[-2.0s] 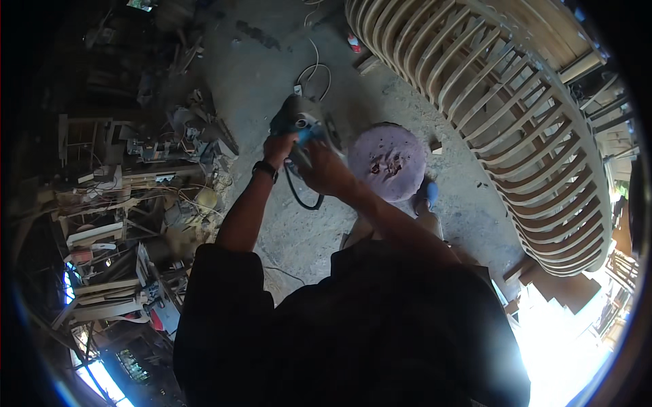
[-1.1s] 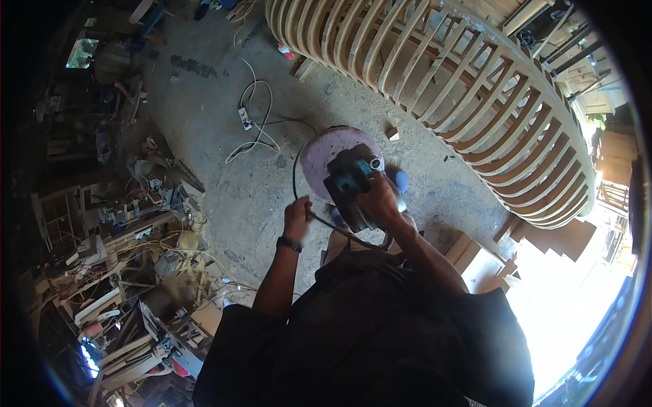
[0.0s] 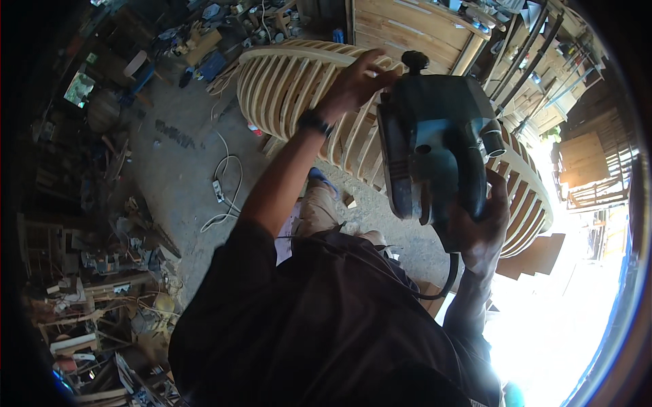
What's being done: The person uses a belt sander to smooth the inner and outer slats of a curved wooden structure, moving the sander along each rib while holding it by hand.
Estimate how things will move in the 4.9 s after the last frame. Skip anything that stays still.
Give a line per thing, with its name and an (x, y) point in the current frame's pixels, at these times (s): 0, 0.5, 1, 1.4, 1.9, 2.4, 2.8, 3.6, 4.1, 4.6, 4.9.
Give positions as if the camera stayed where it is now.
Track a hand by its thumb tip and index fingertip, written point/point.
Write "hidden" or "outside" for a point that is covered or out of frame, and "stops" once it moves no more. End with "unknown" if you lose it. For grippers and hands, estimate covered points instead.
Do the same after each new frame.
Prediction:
teal and grey corded belt sander: (438, 142) (361, 140) (358, 146) (374, 118) (373, 117) (355, 164) (381, 115) (356, 151) (373, 163) (368, 170) (370, 155)
left hand: (387, 83)/(383, 74) (343, 120)/(334, 115) (339, 121)/(332, 116) (351, 96)/(344, 91) (341, 88)/(340, 84) (326, 153)/(324, 145) (352, 84)/(355, 81) (324, 131)/(324, 127) (344, 147)/(341, 140) (336, 164)/(333, 155) (340, 136)/(337, 130)
right hand: (454, 204)/(470, 170) (382, 176)/(383, 158) (390, 166)/(389, 159) (406, 135)/(411, 126) (404, 125)/(415, 117) (387, 183)/(390, 187) (415, 126)/(427, 118) (392, 163)/(395, 165) (414, 179)/(416, 182) (406, 189)/(407, 194) (411, 172)/(415, 174)

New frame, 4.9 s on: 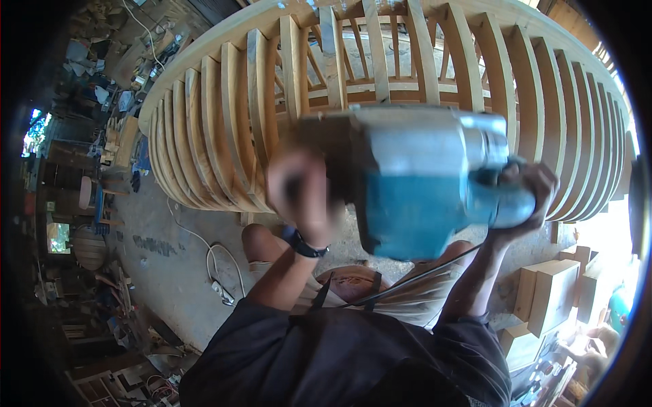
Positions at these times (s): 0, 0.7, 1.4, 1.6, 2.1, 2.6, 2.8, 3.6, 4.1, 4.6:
teal and grey corded belt sander: (413, 178) (328, 107) (346, 207) (349, 147) (368, 140) (373, 206) (374, 216) (321, 80) (316, 108) (354, 205)
left hand: (311, 168)/(297, 155) (229, 99)/(221, 99) (260, 224)/(253, 208) (246, 145)/(240, 139) (272, 131)/(252, 127) (301, 206)/(274, 207) (311, 229)/(282, 230) (234, 82)/(221, 83) (240, 119)/(221, 113) (295, 223)/(259, 204)
right hand: (513, 166)/(527, 169) (435, 88)/(442, 73) (451, 197)/(455, 211) (460, 123)/(472, 117) (464, 140)/(521, 119) (437, 229)/(480, 219) (439, 242)/(468, 243) (432, 56)/(446, 39) (407, 101)/(419, 79) (415, 209)/(433, 203)

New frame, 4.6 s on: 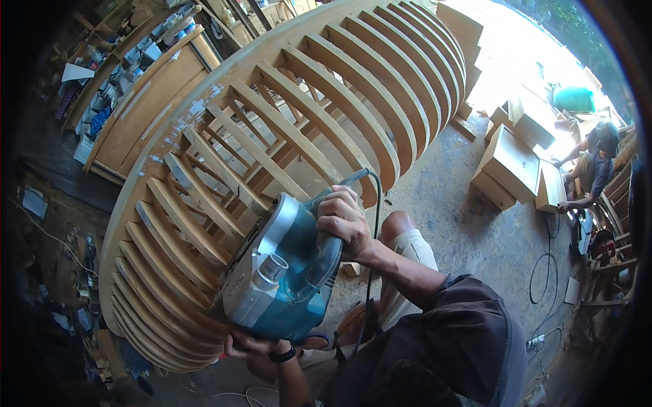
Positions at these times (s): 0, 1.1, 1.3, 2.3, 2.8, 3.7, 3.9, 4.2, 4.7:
teal and grey corded belt sander: (277, 273) (257, 231) (285, 253) (187, 184) (268, 256) (198, 223) (219, 236) (268, 265) (250, 253)
left hand: (258, 317)/(226, 324) (204, 270)/(191, 279) (242, 296)/(228, 307) (139, 227)/(131, 234) (230, 292)/(217, 302) (154, 273)/(151, 274) (183, 285)/(176, 290) (236, 309)/(222, 317) (206, 295)/(195, 296)
right hand: (313, 238)/(316, 223) (310, 164)/(310, 148) (332, 196)/(339, 180) (236, 123)/(219, 108) (316, 204)/(317, 187) (241, 162)/(228, 147) (264, 183)/(261, 166) (313, 232)/(311, 219) (296, 206)/(287, 195)

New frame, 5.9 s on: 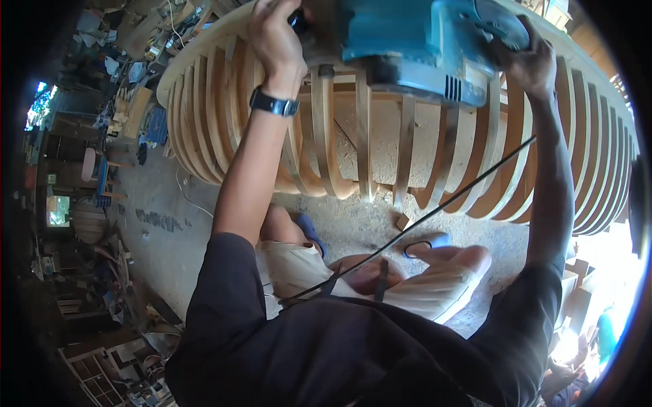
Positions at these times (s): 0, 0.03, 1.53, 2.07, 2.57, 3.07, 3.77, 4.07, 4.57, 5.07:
teal and grey corded belt sander: (413, 43) (415, 44) (387, 49) (384, 142) (378, 211) (375, 214) (389, 184) (395, 135) (386, 210) (368, 78)
left hand: outside outside (255, 30)/(265, 27) (269, 111)/(276, 109) (283, 204)/(280, 193) (281, 204)/(278, 196) (276, 161)/(286, 149) (278, 98)/(286, 102) (286, 214)/(295, 201) (249, 52)/(258, 55)
right hand: (494, 42)/(500, 25) (498, 38)/(502, 21) (472, 56)/(489, 35) (480, 145)/(498, 146) (450, 217)/(460, 225) (444, 218)/(454, 227) (473, 186)/(485, 188) (482, 152)/(496, 148) (462, 210)/(471, 214) (464, 91)/(481, 81)

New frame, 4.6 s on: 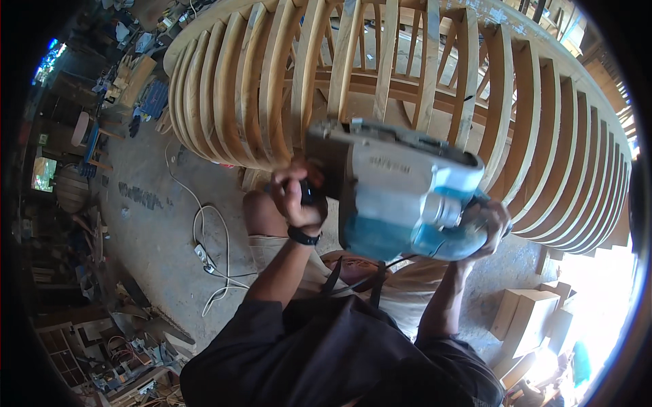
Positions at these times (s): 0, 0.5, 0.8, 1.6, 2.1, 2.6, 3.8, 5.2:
teal and grey corded belt sander: (399, 191) (398, 55) (363, 171) (389, 14) (378, 131) (369, 171) (390, 81) (370, 174)
left hand: (290, 182)/(301, 169) (285, 10)/(292, 16) (250, 158)/(260, 149) outside (304, 115)/(270, 107) (299, 158)/(271, 146) (294, 47)/(281, 42) (269, 168)/(260, 151)
right hand: (472, 205)/(482, 208) (485, 85)/(502, 79) (452, 177)/(464, 176) (472, 23)/(487, 12) (481, 155)/(491, 146) (452, 201)/(461, 204) (494, 115)/(499, 112) (445, 202)/(461, 192)

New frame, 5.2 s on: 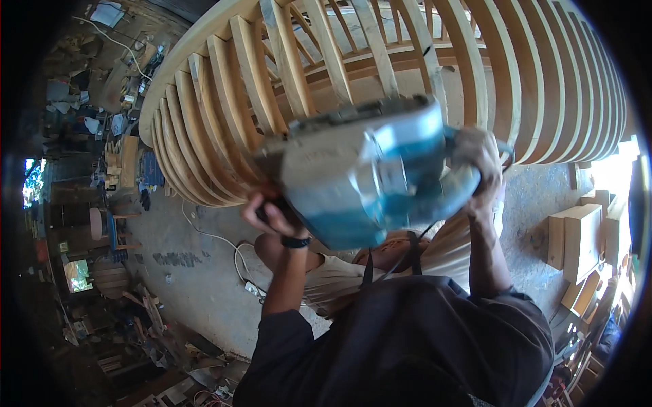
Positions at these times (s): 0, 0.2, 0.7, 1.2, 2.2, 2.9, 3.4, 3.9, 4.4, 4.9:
teal and grey corded belt sander: (362, 173) (372, 194) (321, 58) (375, 181) (315, 71) (403, 177) (390, 180) (387, 164) (379, 178) (339, 54)
left hand: (269, 205)/(256, 192) (296, 234)/(282, 216) (218, 76)/(207, 80) (277, 213)/(267, 199) (224, 91)/(205, 99) (301, 211)/(288, 206) (289, 224)/(275, 217) (274, 204)/(262, 195) (282, 204)/(281, 190) (238, 74)/(238, 70)
right hand: (447, 168)/(459, 152) (444, 189)/(462, 178) (430, 20)/(428, 10) (454, 179)/(471, 162) (431, 43)/(427, 26) (474, 179)/(487, 166) (471, 172)/(491, 169) (467, 159)/(487, 152) (456, 175)/(471, 161) (456, 25)/(456, 16)

